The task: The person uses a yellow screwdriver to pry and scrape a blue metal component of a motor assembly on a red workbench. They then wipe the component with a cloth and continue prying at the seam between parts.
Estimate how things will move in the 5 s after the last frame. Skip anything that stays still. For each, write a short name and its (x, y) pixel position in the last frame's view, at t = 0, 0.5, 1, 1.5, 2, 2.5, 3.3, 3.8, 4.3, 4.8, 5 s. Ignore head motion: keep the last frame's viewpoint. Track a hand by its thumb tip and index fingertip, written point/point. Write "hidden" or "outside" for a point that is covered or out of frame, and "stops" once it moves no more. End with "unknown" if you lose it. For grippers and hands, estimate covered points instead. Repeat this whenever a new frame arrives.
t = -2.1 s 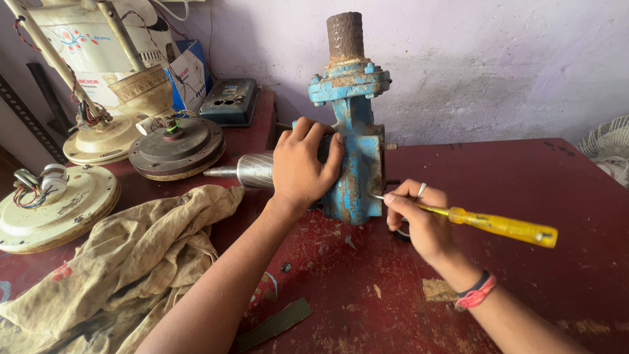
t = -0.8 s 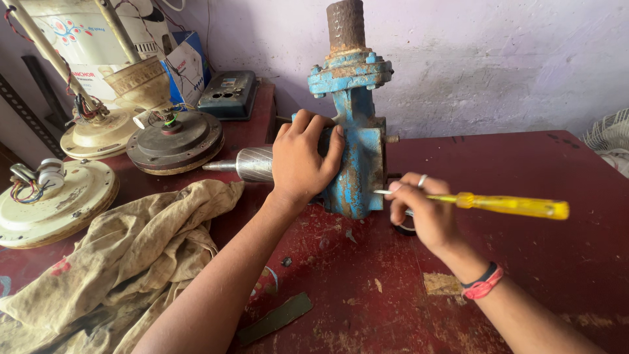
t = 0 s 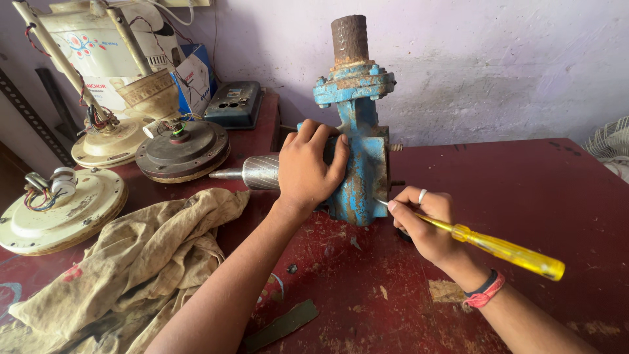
yellow screwdriver: (468, 235) (466, 236) (466, 242) (468, 234) (459, 241) (476, 211) (475, 200) (475, 197) (476, 201) (474, 207) (465, 220)
right hand: (392, 205)/(393, 216) (393, 201)/(393, 209) (392, 203)/(395, 212) (392, 201)/(389, 205) (389, 201)/(388, 197) (401, 193)/(399, 198) (400, 191)/(404, 201) (397, 192)/(401, 201) (393, 193)/(397, 203) stops

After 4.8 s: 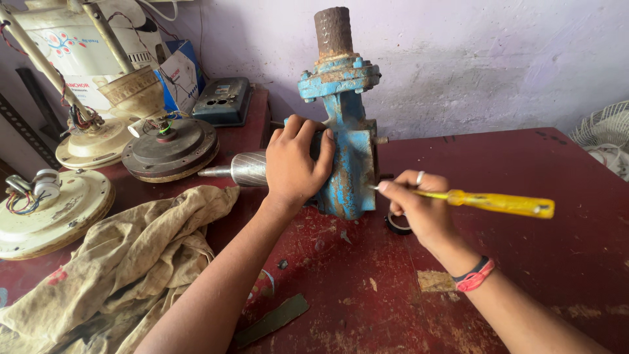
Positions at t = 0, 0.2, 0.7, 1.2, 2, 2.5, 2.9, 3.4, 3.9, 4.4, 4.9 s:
yellow screwdriver: (461, 198) (453, 211) (455, 212) (457, 212) (405, 260) (403, 270) (404, 258) (420, 268) (461, 217) (414, 191) (312, 102)
left hand: (329, 132)/(324, 130) (329, 133)/(322, 131) (329, 132)/(322, 130) (329, 133)/(322, 131) (327, 133)/(322, 132) (328, 132)/(323, 129) (327, 132)/(322, 131) (329, 132)/(322, 130) (377, 207)/(389, 177) (419, 213)/(410, 193) (327, 106)/(328, 103)
right hand: (383, 189)/(386, 200) (382, 187)/(388, 200) (383, 187)/(388, 200) (380, 191)/(386, 205) (361, 201)/(370, 213) (361, 200)/(370, 211) (360, 198)/(370, 212) (364, 204)/(372, 217) (410, 195)/(399, 198) (394, 204)/(392, 213) (394, 187)/(391, 184)

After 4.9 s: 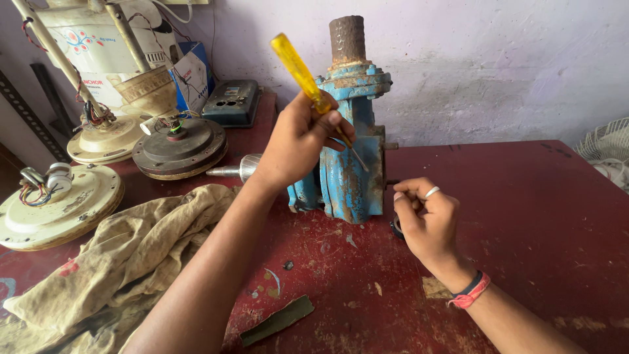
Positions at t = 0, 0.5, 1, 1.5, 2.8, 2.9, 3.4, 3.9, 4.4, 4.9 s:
yellow screwdriver: (322, 106) (343, 115) (359, 124) (361, 127) (470, 169) (477, 165) (471, 176) stops
left hand: (337, 111)/(338, 107) (352, 132)/(351, 120) (358, 142)/(359, 126) (365, 145)/(364, 131) (331, 135)/(331, 129) stops
right hand: (400, 193)/(398, 189) (398, 194)/(393, 193) (393, 195)/(390, 196) (394, 194)/(390, 192) (405, 180)/(405, 180) (410, 179)/(410, 179) (403, 183)/(399, 184) (401, 184)/(399, 191) stops

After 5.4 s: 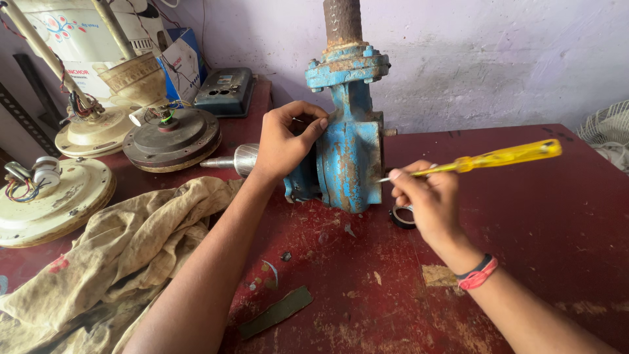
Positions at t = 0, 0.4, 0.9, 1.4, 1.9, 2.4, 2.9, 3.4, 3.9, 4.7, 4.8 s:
yellow screwdriver: (467, 163) (463, 174) (464, 172) (462, 173) (462, 175) (463, 167) (463, 175) (464, 181) (415, 254) (437, 235) (423, 245)
right hand: (394, 175)/(392, 182) (394, 175)/(393, 183) (394, 175)/(394, 183) (394, 176)/(392, 182) (393, 178)/(392, 183) (392, 177)/(392, 183) (390, 177)/(390, 182) (389, 180)/(388, 181) (370, 194)/(374, 195) (376, 189)/(379, 196) (373, 189)/(378, 196)

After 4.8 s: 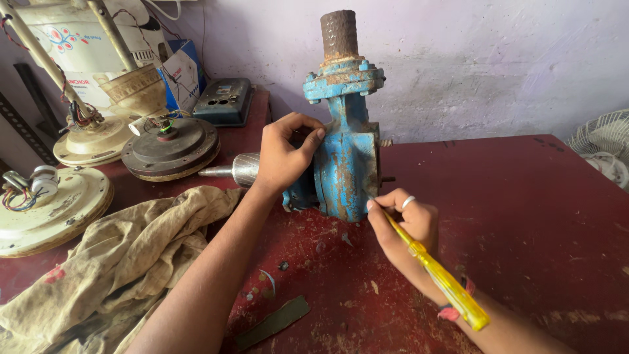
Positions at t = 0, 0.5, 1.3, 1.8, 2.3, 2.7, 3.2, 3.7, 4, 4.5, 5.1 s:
yellow screwdriver: (422, 255) (418, 259) (441, 236) (417, 262) (411, 256) (410, 270) (468, 232) (488, 205) (479, 114) (463, 128) (453, 128)
right hand: (372, 199)/(377, 205) (367, 204)/(372, 206) (372, 195)/(374, 203) (368, 204)/(372, 211) (365, 204)/(371, 211) (365, 202)/(372, 212) (394, 182)/(396, 192) (406, 162)/(398, 170) (389, 151)/(390, 154) (385, 160)/(389, 163) (382, 162)/(387, 166)

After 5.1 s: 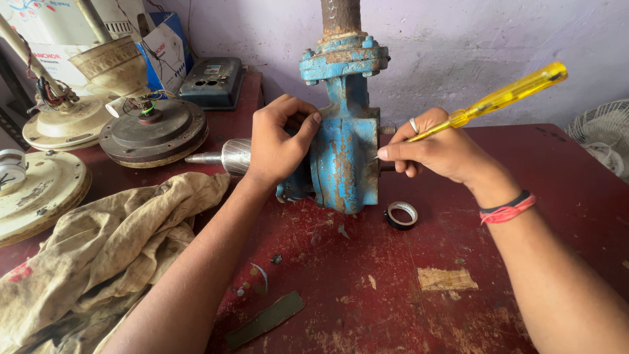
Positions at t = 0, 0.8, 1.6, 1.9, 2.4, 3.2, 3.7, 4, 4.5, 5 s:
yellow screwdriver: (465, 116) (477, 112) (479, 114) (464, 125) (458, 126) (453, 122) (452, 119) (458, 112) (466, 117) (451, 122)
right hand: (386, 151)/(391, 156) (389, 146)/(397, 151) (388, 146)/(394, 151) (381, 150)/(389, 158) (379, 156)/(387, 163) (382, 159)/(389, 162) (379, 161)/(389, 164) (380, 160)/(388, 163) (388, 153)/(398, 157) (380, 164)/(393, 170)

